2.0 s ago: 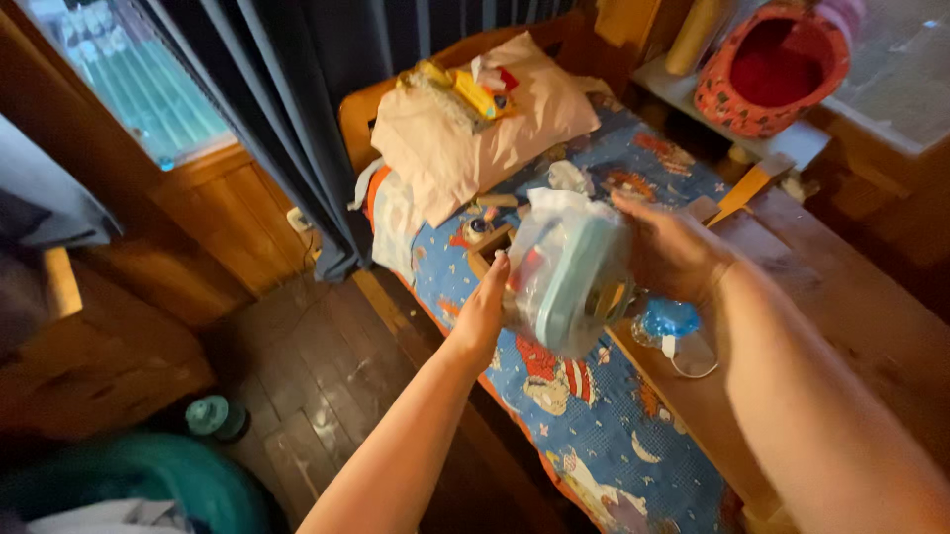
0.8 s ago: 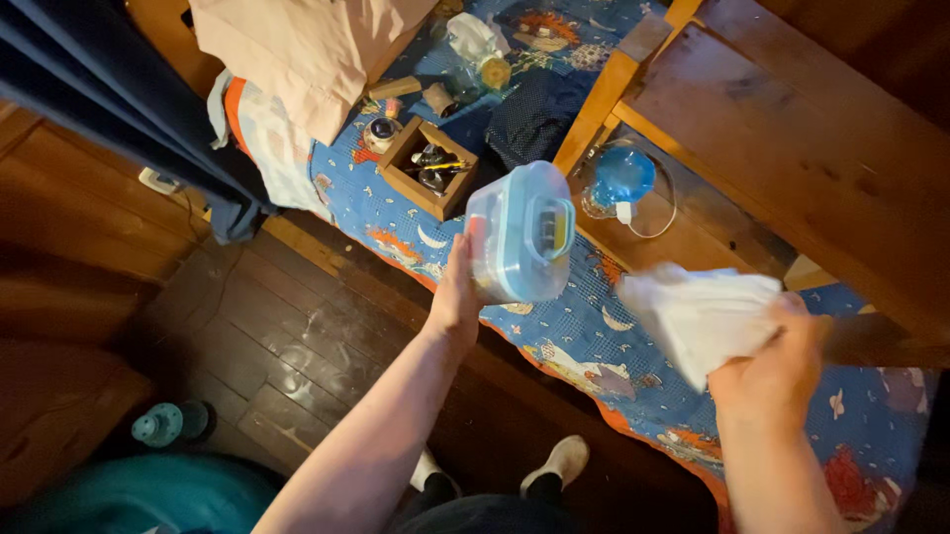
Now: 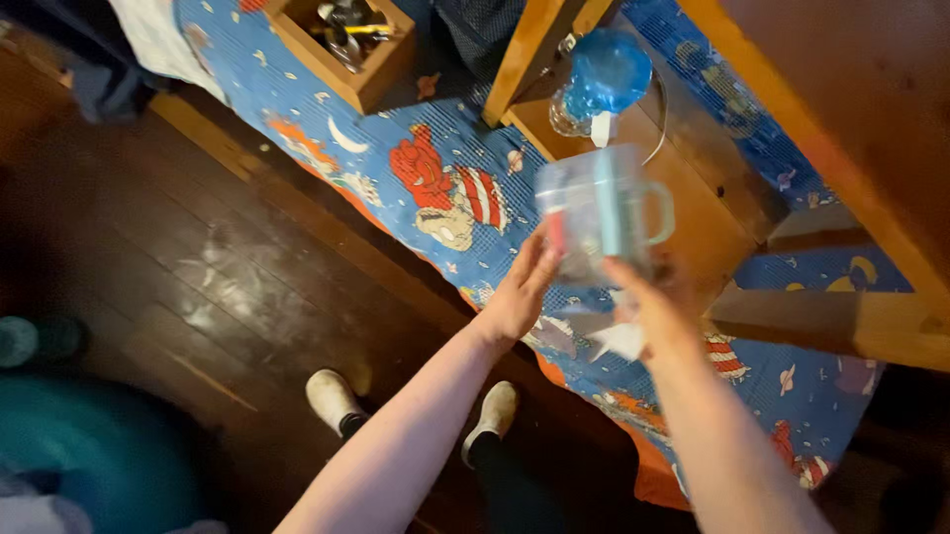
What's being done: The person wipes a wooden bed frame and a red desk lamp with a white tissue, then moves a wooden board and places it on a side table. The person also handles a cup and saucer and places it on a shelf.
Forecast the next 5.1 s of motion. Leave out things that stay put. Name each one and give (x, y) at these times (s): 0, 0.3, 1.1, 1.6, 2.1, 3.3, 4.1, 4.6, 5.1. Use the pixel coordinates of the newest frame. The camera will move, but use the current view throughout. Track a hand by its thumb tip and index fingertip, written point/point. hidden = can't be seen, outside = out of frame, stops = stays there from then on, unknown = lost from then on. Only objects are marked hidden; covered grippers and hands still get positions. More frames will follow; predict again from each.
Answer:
clear plastic container with light blue lid: (597, 217) (762, 134) outside outside stops
white tissue: (619, 340) (735, 236) (781, 91) (755, 104) (746, 113) (377, 311) (379, 321) (523, 62) (613, 205)
small glass bottle with white label: (338, 44) (338, 44) (338, 44) (338, 44) (338, 44) (338, 44) (449, 177) (483, 168) (578, 143)
left hand: (553, 251)/(553, 220) (552, 251)/(550, 230) (506, 271)/(509, 256) (519, 273)/(519, 256) (513, 271)/(510, 254) (363, 310)/(363, 309) (364, 320)/(369, 319) (542, 192)/(502, 115) (441, 48)/(613, 107)
right hand: (611, 262)/(640, 238) (733, 161)/(809, 152) (755, 28)/outside (758, 33)/outside (772, 70)/(792, 36) (503, 214)/(511, 197) (488, 183)/(482, 159) (540, 162)/(529, 130) (660, 104)/(634, 39)

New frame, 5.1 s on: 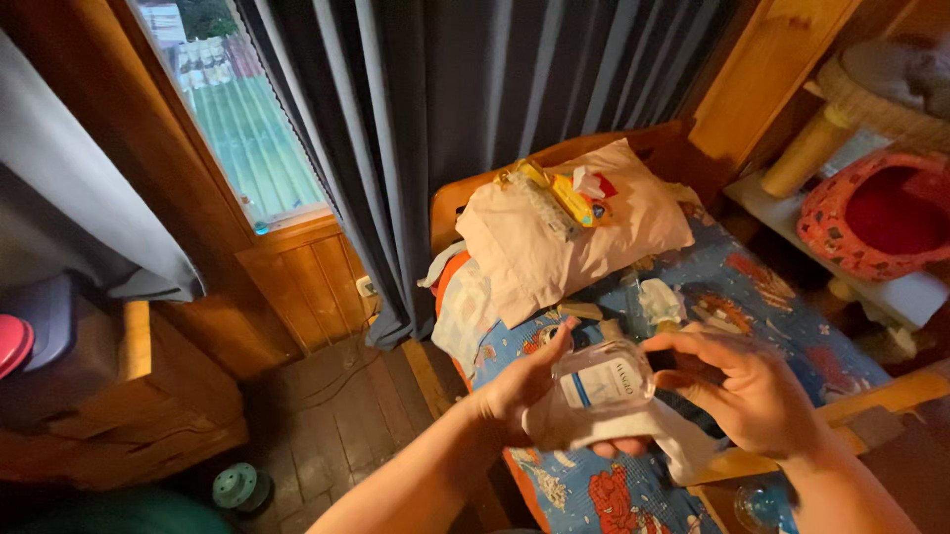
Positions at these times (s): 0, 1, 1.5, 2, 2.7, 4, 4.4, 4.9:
white tissue: (631, 430) (596, 368) (578, 349) (539, 387) (471, 472) (585, 427) (590, 408) (636, 383)
small glass bottle with white label: (604, 380) (646, 382) (620, 328) (620, 333) (565, 408) (549, 405) stops
yellow pencil: (542, 262) (542, 262) (542, 262) (542, 262) (542, 262) (560, 393) (565, 409) (565, 409)
left hand: (558, 318)/(638, 375) (573, 323)/(638, 339) (578, 337)/(582, 330) (531, 377)/(541, 366) (465, 457)/(475, 452) (484, 449)/(494, 454) (460, 460)/(474, 462) (464, 452)/(477, 456)
right hand: (666, 383)/(652, 347) (696, 375)/(684, 343) (656, 339)/(670, 314) (655, 347)/(670, 327) (573, 421)/(572, 404) (575, 396)/(588, 391) (588, 377)/(600, 382) (645, 364)/(651, 364)

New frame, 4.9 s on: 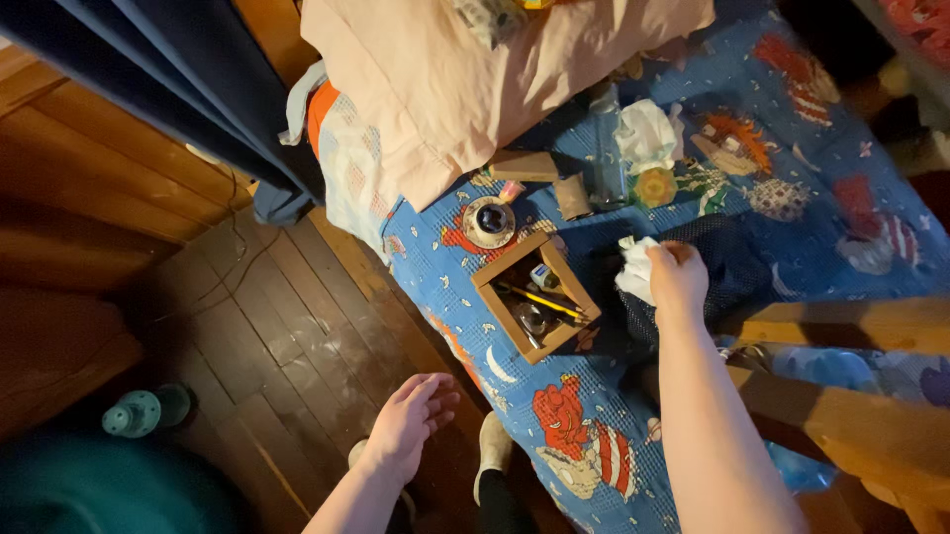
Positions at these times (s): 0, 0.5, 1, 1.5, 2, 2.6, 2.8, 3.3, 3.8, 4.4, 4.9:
white tissue: (637, 268) (566, 328) (545, 349) (551, 390) (543, 350) (589, 442) (574, 470) (604, 511) (711, 409) (734, 372) (691, 343)
open wooden box: (536, 295) (536, 295) (536, 295) (536, 295) (532, 286) (530, 388) (546, 417) (639, 450) (727, 365) (736, 370) (722, 420)
yellow pencil: (551, 304) (540, 298) (525, 306) (759, 393) stops
left hand: (431, 379)/(447, 379) (458, 379)/(473, 383) (459, 380)/(474, 386) (454, 380)/(470, 387) (429, 390)/(445, 393) (463, 390)/(446, 343) (470, 393)/(458, 344) (542, 418)/(530, 376) (539, 443)/(529, 417) (519, 450)/(517, 435) (505, 464)/(508, 459)
right hand: (651, 247)/(658, 243) (560, 328)/(562, 301) (545, 323)/(549, 307) (564, 342)/(561, 348) (547, 318)/(550, 332) (570, 389)/(570, 388) (568, 425)/(583, 417) (630, 467)/(638, 467) (739, 375)/(752, 392) (766, 349)/(788, 343) (686, 348)/(703, 325)

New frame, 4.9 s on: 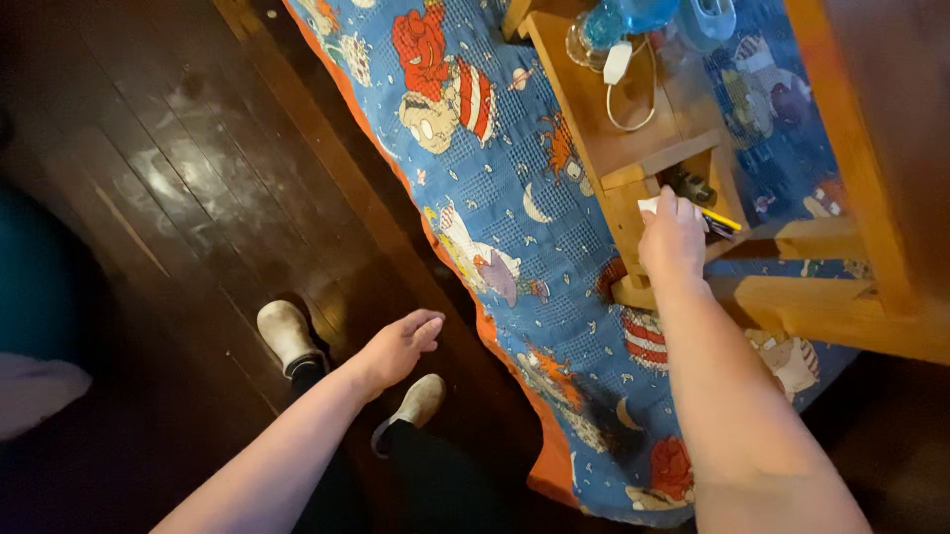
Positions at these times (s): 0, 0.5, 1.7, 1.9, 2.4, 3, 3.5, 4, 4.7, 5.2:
white tissue: (652, 209) (671, 228) (364, 293) (310, 311) (257, 342) (288, 352) hidden hidden hidden hidden
open wooden box: (672, 203) (811, 452) stops
dark polka dot pouch: outside outside outside outside (630, 212) (590, 433) hidden outside (894, 325) (833, 297)
left hand: (438, 322)/(444, 320) (441, 328)/(445, 325) (366, 231)/(398, 246) (300, 261)/(342, 251) (233, 308)/(268, 294) (287, 295)/(315, 293) (394, 350)/(386, 303) (597, 387)/(565, 305) (747, 299)/(685, 223) (741, 277)/(685, 225)
right hand: (646, 215)/(668, 189) (666, 236)/(684, 217) (576, 229)/(565, 230) (603, 183)/(580, 185) (590, 198)/(607, 214) (641, 192)/(628, 201) (545, 336)/(547, 295) (735, 450)/(746, 438) (939, 349)/outside (911, 291)/(940, 271)

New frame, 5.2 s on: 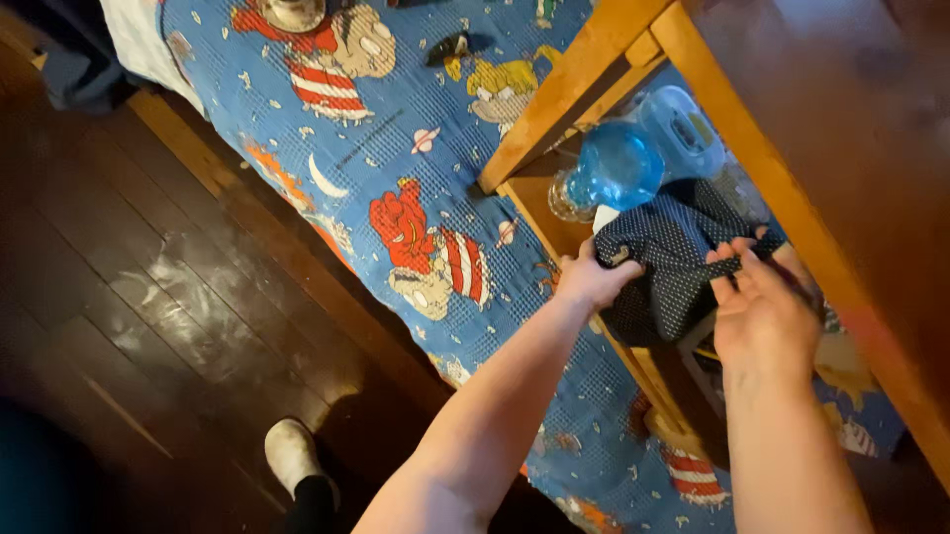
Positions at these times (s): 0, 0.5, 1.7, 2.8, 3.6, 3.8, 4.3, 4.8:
white tissue: hidden hidden (250, 365) (272, 409) (299, 364) (299, 371) (307, 386) (297, 385)
dark polka dot pouch: (675, 260) (663, 263) (648, 388) stops
small white stick: hidden hidden hidden (420, 248) (460, 254) (469, 256) (491, 259) (476, 256)
left hand: (641, 268)/(595, 235) (607, 288)/(571, 233) (221, 343)/(235, 307) (256, 371)/(281, 361) (301, 315)/(317, 325) (301, 324)/(316, 332) (310, 341)/(325, 347) (302, 337)/(317, 344)
right hand: (745, 249)/(761, 231) (715, 239)/(752, 219) (433, 244)/(451, 219) (415, 252)/(429, 247) (537, 267)/(543, 266) (539, 292)/(541, 298) (500, 271)/(513, 265) (484, 254)/(496, 254)

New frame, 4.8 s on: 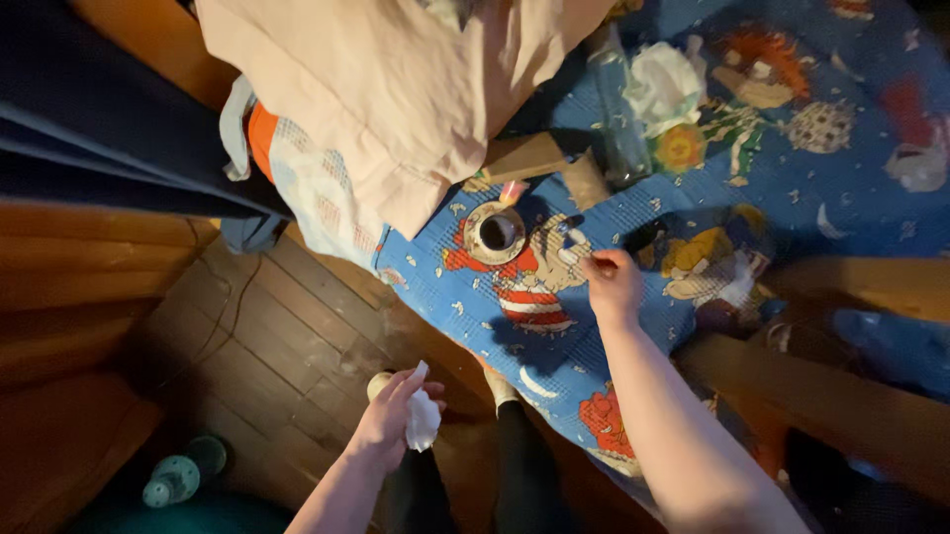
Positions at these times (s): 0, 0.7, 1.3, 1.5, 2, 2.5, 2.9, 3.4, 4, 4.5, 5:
white tissue: (422, 414) (440, 386) (452, 394) (445, 366) hidden hidden hidden hidden hidden hidden hidden
tall clear bottle with silver cap: (617, 110) (617, 110) (666, 124) hidden hidden hidden hidden hidden hidden hidden hidden
small white stick: (573, 260) (660, 136) hidden hidden hidden hidden hidden hidden hidden hidden hidden
left hand: (420, 368)/(431, 370) (433, 343)/(450, 344) (441, 354)/(458, 351) (420, 335)/(439, 325) (614, 361)/(611, 309) (625, 351)/(566, 333) (417, 328)/(365, 287) (284, 181)/(338, 157) (509, 279)/(623, 270) (553, 416)/(528, 350) (601, 433)/(561, 393)
right hand: (583, 258)/(596, 255) (666, 143)/(681, 125) (595, 212)/(609, 205) (625, 249)/(610, 254) (591, 386)/(584, 339) (540, 373)/(535, 333) (542, 397)/(526, 323) (550, 398)/(550, 318) (590, 404)/(656, 320) (632, 353)/(619, 306) (732, 321)/(715, 324)

